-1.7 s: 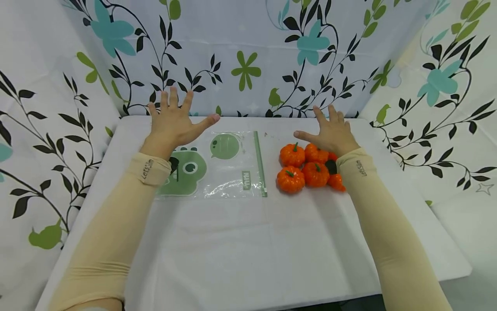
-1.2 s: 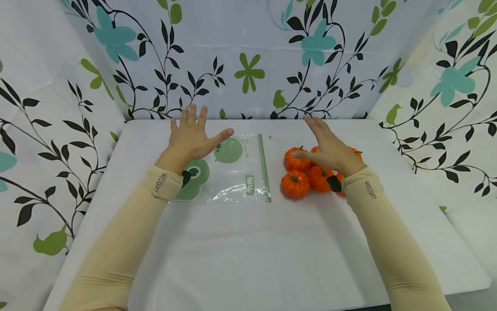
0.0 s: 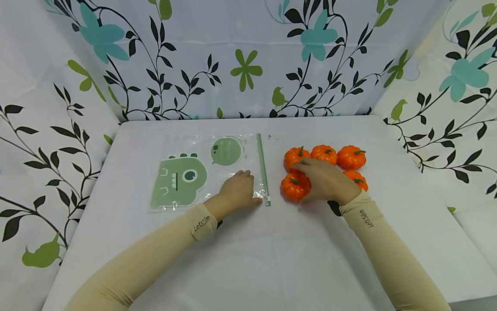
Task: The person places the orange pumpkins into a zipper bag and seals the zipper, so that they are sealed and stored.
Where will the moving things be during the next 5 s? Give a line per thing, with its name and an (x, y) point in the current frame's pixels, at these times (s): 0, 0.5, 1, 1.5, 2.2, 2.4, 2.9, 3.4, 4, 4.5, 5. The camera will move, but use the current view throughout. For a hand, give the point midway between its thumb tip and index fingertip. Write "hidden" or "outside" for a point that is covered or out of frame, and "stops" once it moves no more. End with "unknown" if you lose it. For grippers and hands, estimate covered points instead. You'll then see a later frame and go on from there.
clear zipper bag with green dinosaur print: (210, 172) (208, 172) (204, 172) (202, 171) (203, 175) (202, 175) (196, 173) (195, 171) (194, 169) (194, 167) (193, 163)
small orange pumpkin: (295, 187) (292, 187) (286, 187) (280, 182) (273, 180) (270, 181) (266, 183) (265, 178) (256, 169) (251, 176) (248, 178)
left hand: (251, 190) (247, 193) (244, 190) (240, 185) (244, 187) (249, 188) (244, 194) (241, 184) (234, 176) (235, 173) (239, 180)
right hand: (289, 186) (287, 187) (282, 187) (277, 183) (268, 179) (266, 181) (262, 183) (261, 179) (251, 170) (245, 177) (241, 179)

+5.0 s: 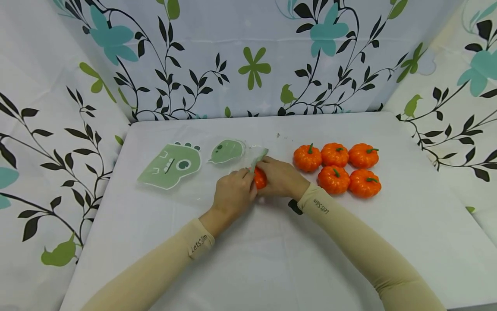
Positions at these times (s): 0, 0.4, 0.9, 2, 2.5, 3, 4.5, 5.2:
clear zipper bag with green dinosaur print: (203, 163) (202, 165) (199, 167) (190, 184) (193, 186) (196, 183) (196, 175) (192, 171)
small orange pumpkin: (257, 178) (256, 178) (252, 172) hidden (235, 172) (225, 174) (216, 174) (212, 171)
right hand: (250, 179) (250, 179) (247, 171) (248, 178) (246, 177) (245, 177) (244, 177) (302, 149)

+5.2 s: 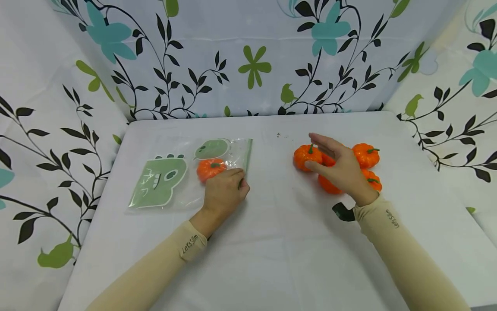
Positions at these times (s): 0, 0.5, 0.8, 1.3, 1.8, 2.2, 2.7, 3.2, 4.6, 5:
clear zipper bag with green dinosaur print: (191, 172) (193, 170) (194, 169) (193, 169) (194, 169) (195, 170) (199, 170) (201, 167) (198, 169) (198, 170)
small orange pumpkin: (331, 181) (331, 181) (331, 181) (334, 179) (325, 183) (298, 186) (267, 171) (256, 171) (243, 169) (236, 169)
right hand: (303, 149) (332, 154) (332, 169) (333, 181) (324, 183) (298, 185) (267, 171) (254, 172) (248, 169) (245, 174)

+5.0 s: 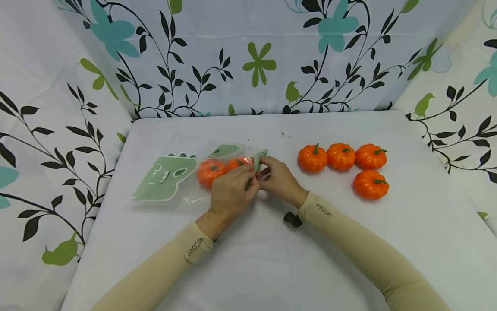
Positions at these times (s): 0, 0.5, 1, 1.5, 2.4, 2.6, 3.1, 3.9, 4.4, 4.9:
small orange pumpkin: (211, 173) (200, 179) (197, 180) (196, 180) (194, 177) stops
small orange pumpkin: (239, 169) (228, 175) (223, 179) (221, 182) stops
small orange pumpkin: (312, 158) (312, 158) (312, 158) (312, 158) (312, 158) (312, 158) (312, 158) (309, 159) (295, 165) (268, 175)
right hand: (248, 174) (242, 176) (247, 174) (248, 182) (277, 163) (291, 150) (308, 144) (308, 161) (292, 166) (263, 175)

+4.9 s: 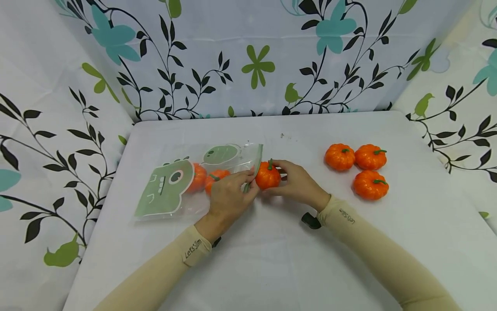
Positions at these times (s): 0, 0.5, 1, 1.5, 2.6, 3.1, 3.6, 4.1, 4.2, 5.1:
small orange pumpkin: (267, 176) (250, 176) (241, 170) (243, 167) (233, 163) (226, 162) stops
right hand: (262, 176) (247, 180) (247, 172) (256, 171) (251, 169) (242, 178) (255, 172) (313, 171) (325, 169) (367, 182)

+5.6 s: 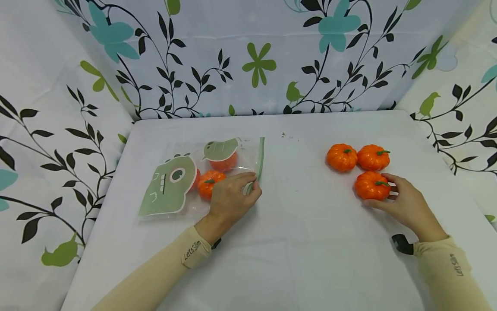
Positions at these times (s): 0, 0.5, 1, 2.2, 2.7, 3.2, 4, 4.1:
small orange pumpkin: (224, 160) (224, 159) (226, 160) (222, 160) (215, 158) (215, 159) (200, 154) (199, 154)
small orange pumpkin: (372, 186) (343, 182) (288, 177) (246, 169) (238, 166) (238, 167) (224, 166) (225, 166)
right hand: (368, 188) (342, 183) (286, 178) (247, 166) (256, 166) (254, 176) (247, 172) (250, 172)

